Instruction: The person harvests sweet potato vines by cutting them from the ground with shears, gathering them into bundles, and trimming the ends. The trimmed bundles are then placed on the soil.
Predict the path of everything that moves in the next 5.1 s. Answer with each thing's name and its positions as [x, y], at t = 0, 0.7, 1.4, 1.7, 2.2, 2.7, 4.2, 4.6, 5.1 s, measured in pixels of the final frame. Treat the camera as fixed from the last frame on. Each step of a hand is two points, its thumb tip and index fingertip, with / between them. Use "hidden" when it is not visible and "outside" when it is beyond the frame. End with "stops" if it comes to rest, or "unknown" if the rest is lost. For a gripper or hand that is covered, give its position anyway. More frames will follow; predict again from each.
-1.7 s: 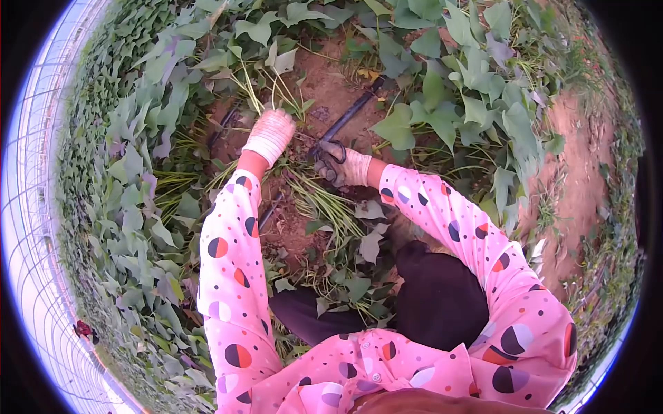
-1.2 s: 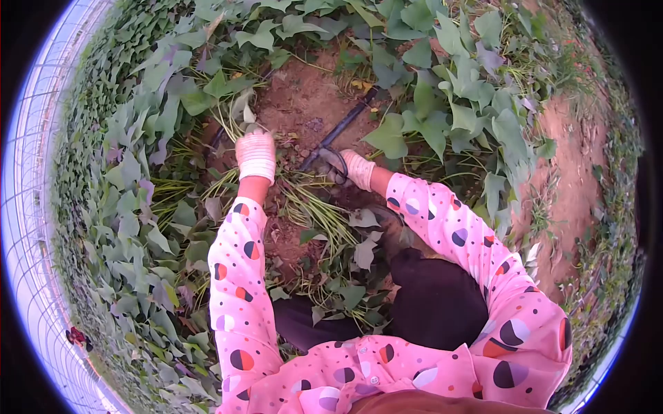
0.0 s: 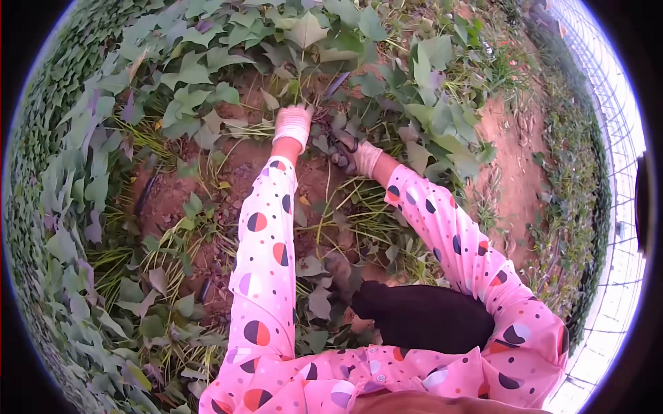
black metal shears: [336, 132] [360, 150] [365, 200] [368, 154] [359, 159] [352, 153] [338, 124] [343, 126] [359, 139]
bundle of sweet potato vines: [293, 83] [102, 360] [236, 269] [241, 266] stops
left hand: [298, 125]/[307, 113] [111, 374]/[101, 368] [265, 279]/[260, 281] [273, 278]/[265, 279] [274, 276]/[266, 274] [277, 275]/[268, 274] [281, 275]/[272, 281] stops
right hand: [333, 140]/[327, 145] [366, 144]/[348, 167] [364, 201]/[369, 221] [361, 155]/[378, 156] [357, 158]/[373, 159] [338, 138]/[344, 164] [352, 131]/[353, 123] [362, 136]/[362, 129] [377, 151]/[381, 145]

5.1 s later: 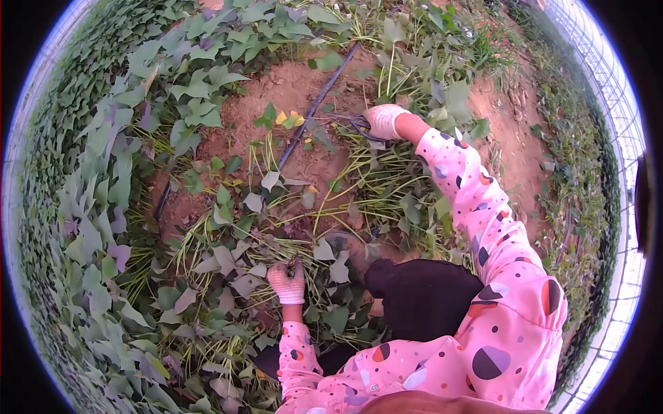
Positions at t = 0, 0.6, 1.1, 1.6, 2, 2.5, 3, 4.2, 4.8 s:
black metal shears: [354, 123] [497, 115] [584, 244] [544, 255] [483, 264] [585, 251] [495, 276] [500, 275] [619, 270]
bundle of sweet potato vines: [261, 255] [244, 231] [334, 252] [374, 223] [340, 189] [545, 242] [509, 274] [495, 272] [520, 297]
left hand: [298, 260]/[289, 268] [306, 269]/[289, 266] [456, 317]/[428, 307] [459, 314]/[468, 288] [403, 287]/[406, 249] [482, 330]/[475, 293] [518, 331]/[492, 297] [529, 341]/[502, 300] [555, 321]/[592, 265]
right hand: [372, 131]/[375, 126] [468, 176]/[480, 158] [525, 348]/[519, 312] [507, 323]/[510, 287] [478, 306]/[477, 246] [590, 237]/[587, 229] [503, 283]/[501, 277] [501, 281]/[502, 274] [609, 281]/[611, 268]

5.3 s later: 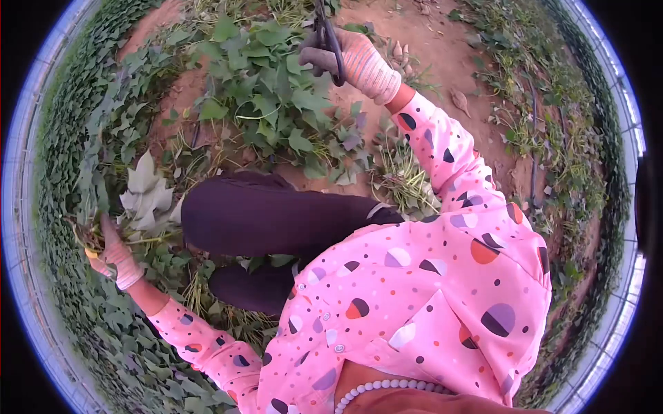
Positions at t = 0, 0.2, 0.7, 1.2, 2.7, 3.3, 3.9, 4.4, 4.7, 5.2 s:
black metal shears: [325, 36] [395, 135] [403, 178] [404, 168] [397, 161] [395, 159] [398, 158] [395, 160] [397, 160] [396, 142]
bundle of long-stemmed sweet potato vines: [126, 212] [164, 276] [185, 295] [185, 300] [186, 299] [186, 299] [185, 297] [185, 296] [185, 299] [180, 290]
left hand: [118, 221]/[105, 213] [153, 261]/[140, 257] [210, 263]/[210, 264] [212, 274]/[208, 269] [215, 271]/[208, 265] [218, 270]/[209, 265] [217, 269]/[209, 266] [219, 269]/[208, 265] [219, 269]/[207, 265] [195, 258]/[187, 254]
right hand: [309, 61]/[311, 60] [393, 138]/[397, 134] [405, 181]/[411, 176] [402, 174]/[412, 170] [398, 176]/[408, 161] [395, 172]/[407, 161] [399, 172]/[410, 161] [397, 174]/[407, 162] [401, 171]/[407, 157] [389, 147]/[393, 149]

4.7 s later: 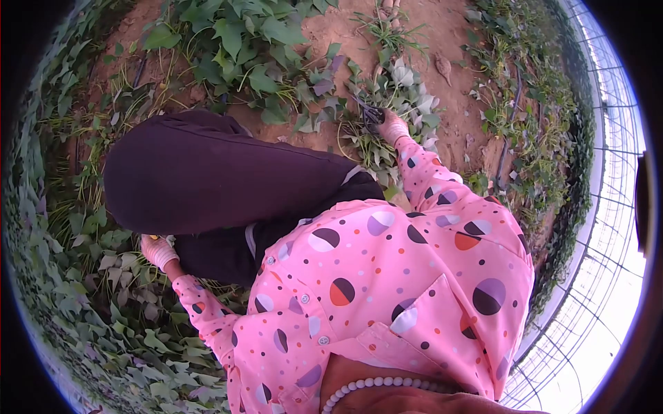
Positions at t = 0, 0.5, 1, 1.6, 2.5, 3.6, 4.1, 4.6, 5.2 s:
black metal shears: [370, 114] [376, 95] [128, 86] [212, 20] [186, 29] [210, 31] [216, 8] [239, 38] [199, 78]
bundle of long-stemmed sweet potato vines: [128, 273] [122, 264] [100, 198] [140, 104] [169, 112] [168, 122] [105, 225] [82, 181] [141, 121]
left hand: [161, 233]/[149, 228] [134, 223]/[126, 219] [117, 169]/[112, 169] [159, 60]/[160, 70] [194, 48]/[191, 57] [186, 68]/[194, 68] [87, 270]/[84, 259] [94, 202]/[83, 202] [186, 94]/[181, 89]
right hand: [373, 127]/[381, 113] [367, 99]/[370, 102] [132, 91]/[137, 82] [204, 26]/[213, 25] [182, 31]/[195, 18] [203, 37]/[218, 41] [207, 17]/[211, 30] [236, 46]/[243, 43] [194, 73]/[208, 97]

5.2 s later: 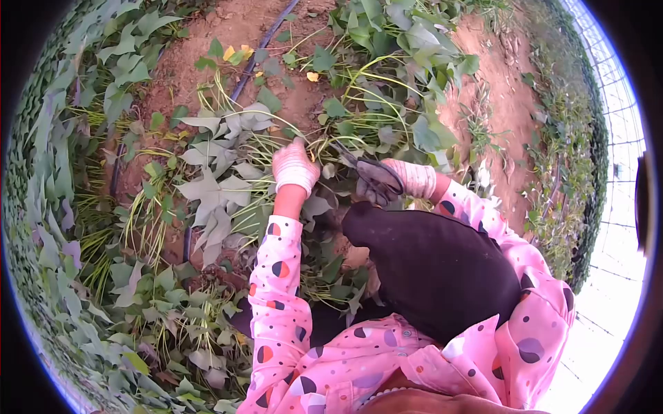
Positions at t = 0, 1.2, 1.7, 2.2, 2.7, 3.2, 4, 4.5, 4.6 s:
black metal shears: [365, 169] [368, 157] [363, 161] [363, 135] [336, 122] [336, 130] [350, 128] stops
bundle of long-stemmed sweet potato vines: [240, 171] [246, 174] [248, 175] [244, 173] [268, 170] [269, 165] [280, 167] [283, 161] [283, 161]
left hand: [313, 161]/[303, 149] [318, 168]/[305, 164] [318, 168]/[305, 164] [290, 179]/[276, 164] [269, 191]/[259, 173] [270, 183]/[268, 173] [267, 187]/[270, 172] [295, 178]/[277, 166] [292, 179]/[275, 169]
right hand: [364, 163]/[368, 195] [355, 155]/[372, 177] [351, 158]/[359, 175] [346, 157]/[342, 158] [313, 160]/[308, 140] [312, 167]/[312, 143] [323, 154]/[326, 144] stops

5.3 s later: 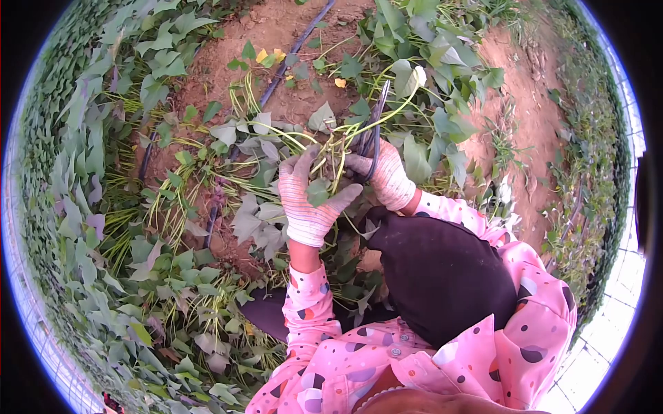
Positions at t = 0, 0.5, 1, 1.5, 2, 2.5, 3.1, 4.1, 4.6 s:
black metal shears: [373, 132] [363, 156] [416, 139] [387, 164] [400, 159] [385, 166] [400, 197] [430, 208] [425, 219]
bundle of long-stemmed sweet potato vines: [311, 155] [301, 163] [196, 208] [209, 184] [289, 121] [289, 104] [268, 120] [193, 254] [209, 317]
left hand: [348, 184]/[318, 154] [314, 177]/[297, 168] [180, 242]/[179, 231] [197, 190]/[198, 184] [359, 108]/[375, 93] [361, 106]/[369, 103] [280, 139]/[282, 133] [186, 287]/[168, 287] [206, 376]/[191, 354]
right hand: [346, 158]/[346, 147] [348, 173]/[343, 166] [412, 131]/[406, 136] [381, 160]/[402, 164] [391, 142]/[390, 152] [390, 156]/[385, 147] [399, 196]/[402, 189] [427, 203]/[425, 212] [419, 219]/[421, 216]

